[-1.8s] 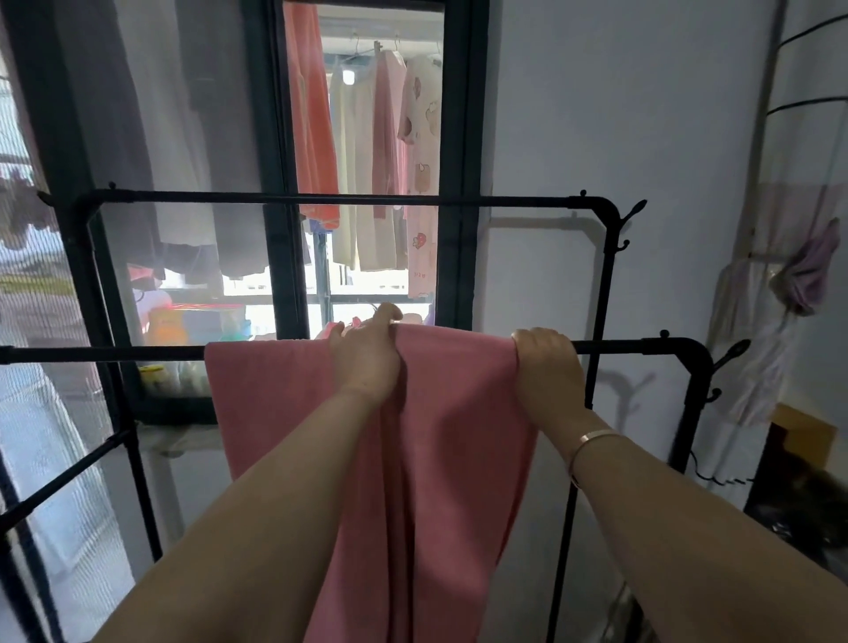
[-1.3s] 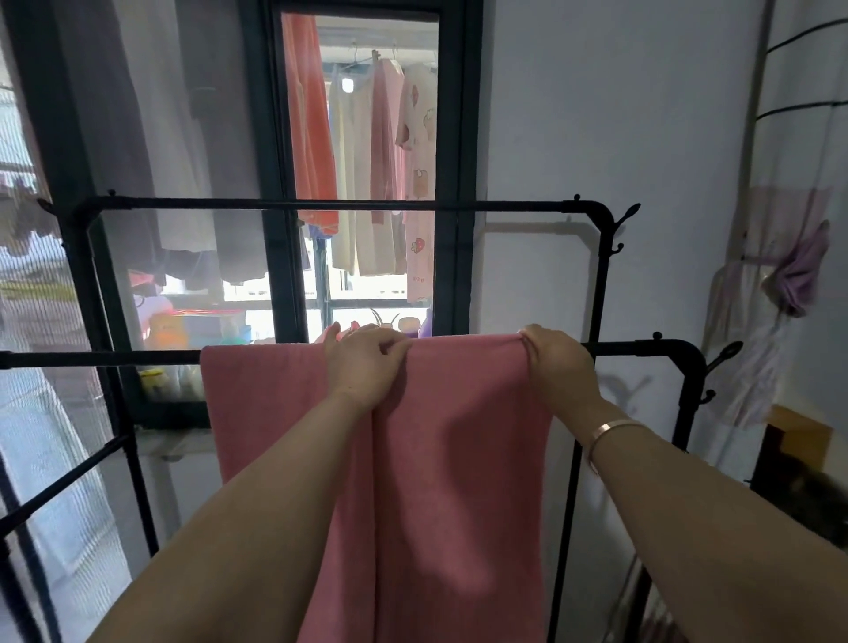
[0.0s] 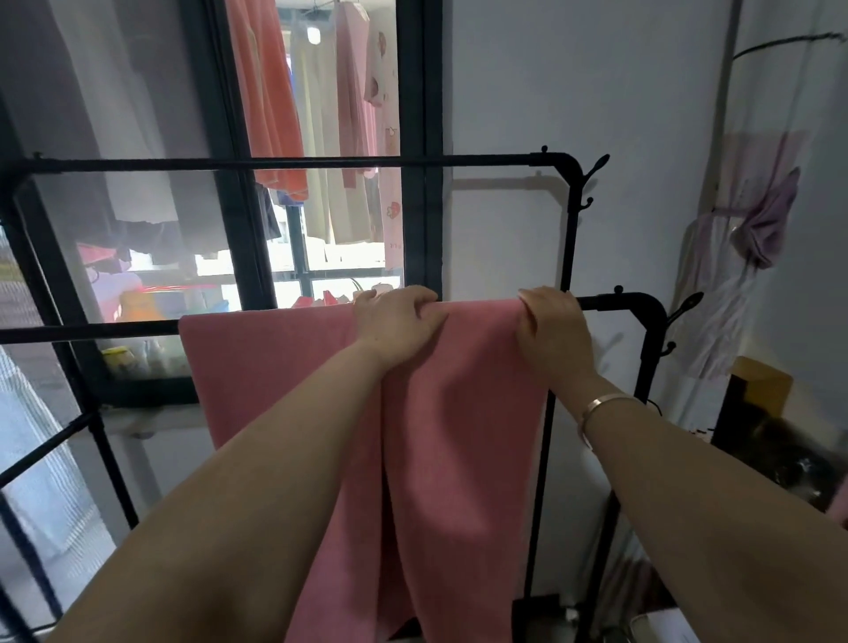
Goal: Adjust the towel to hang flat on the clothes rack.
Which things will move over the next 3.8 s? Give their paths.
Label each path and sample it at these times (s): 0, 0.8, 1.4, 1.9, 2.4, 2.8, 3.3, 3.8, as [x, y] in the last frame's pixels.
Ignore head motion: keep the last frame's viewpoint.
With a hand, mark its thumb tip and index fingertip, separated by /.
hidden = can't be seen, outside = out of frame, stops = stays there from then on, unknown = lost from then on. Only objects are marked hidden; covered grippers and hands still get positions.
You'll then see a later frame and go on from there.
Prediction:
pink towel: [391, 457] [414, 444] [406, 450] [398, 445] [398, 449] [392, 449] [383, 446] [364, 444]
left hand: [443, 298]/[439, 295] [458, 304]/[461, 297] [342, 314]/[357, 313] [318, 315]/[337, 307] [341, 347]/[330, 314] [271, 327]/[283, 294] [264, 324]/[262, 307] [198, 310]/[204, 299]
right hand: [528, 314]/[524, 301] [493, 319]/[489, 293] [490, 312]/[486, 297] [408, 315]/[392, 298] [358, 327]/[364, 285] [367, 331]/[370, 291] [341, 323]/[352, 284] [306, 338]/[311, 306]

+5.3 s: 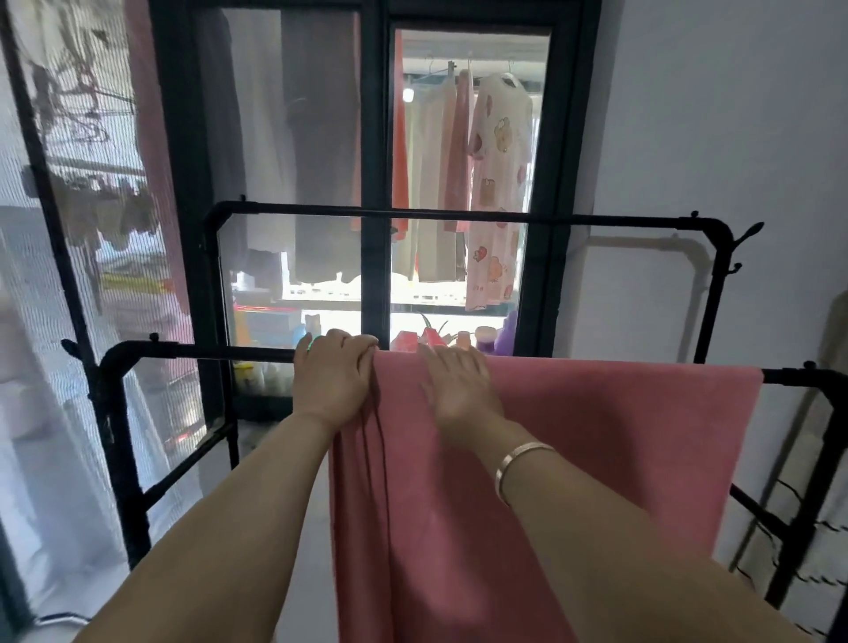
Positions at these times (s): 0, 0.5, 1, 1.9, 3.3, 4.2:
pink towel: [523, 497] [489, 509] [481, 502] [478, 504] [469, 511] [478, 530]
left hand: [363, 347]/[374, 344] [317, 356]/[330, 346] [277, 335]/[287, 325] [240, 340]/[242, 332] [254, 334]/[245, 346] [320, 374]/[296, 333]
right hand: [426, 374]/[422, 339] [407, 356]/[413, 333] [403, 351]/[387, 362] [420, 376]/[408, 370] [409, 366]/[401, 369] [356, 400]/[359, 348]

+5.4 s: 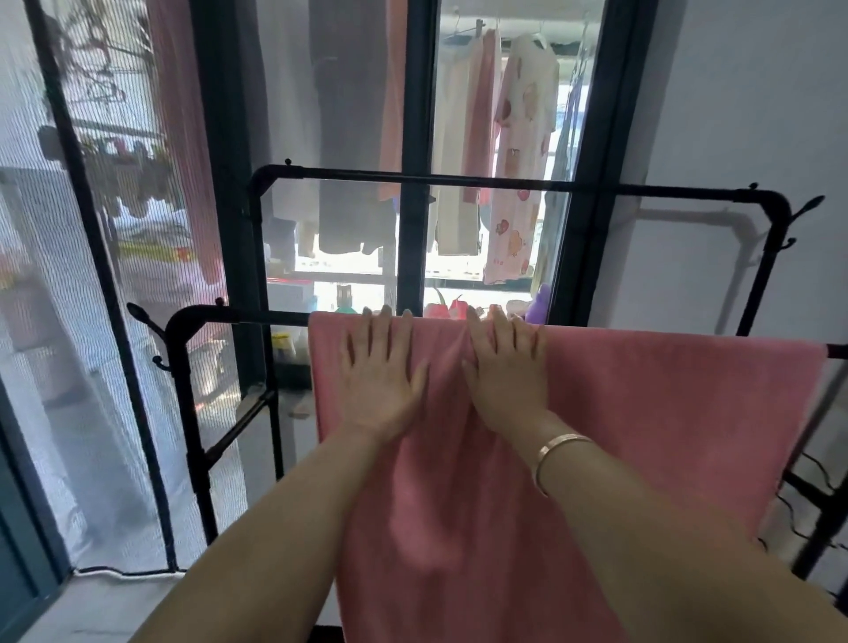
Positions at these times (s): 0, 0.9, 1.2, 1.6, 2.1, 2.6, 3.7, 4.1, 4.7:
pink towel: [556, 484] [521, 473] [515, 473] [511, 489] [504, 488] [504, 497] [533, 499] [546, 501] [551, 496]
left hand: [423, 358]/[406, 314] [360, 305]/[345, 338] [352, 303]/[333, 339] [369, 334]/[356, 314] [369, 318]/[355, 321] [364, 314]/[358, 322] [466, 345]/[434, 311] [478, 347]/[443, 316] [433, 345]/[398, 303]
right hand: [469, 356]/[474, 308] [437, 361]/[450, 306] [432, 364]/[444, 311] [424, 370]/[430, 315] [498, 342]/[490, 311] [545, 338]/[541, 346] [677, 369]/[693, 328] [706, 371]/[722, 331] [654, 364]/[673, 316]

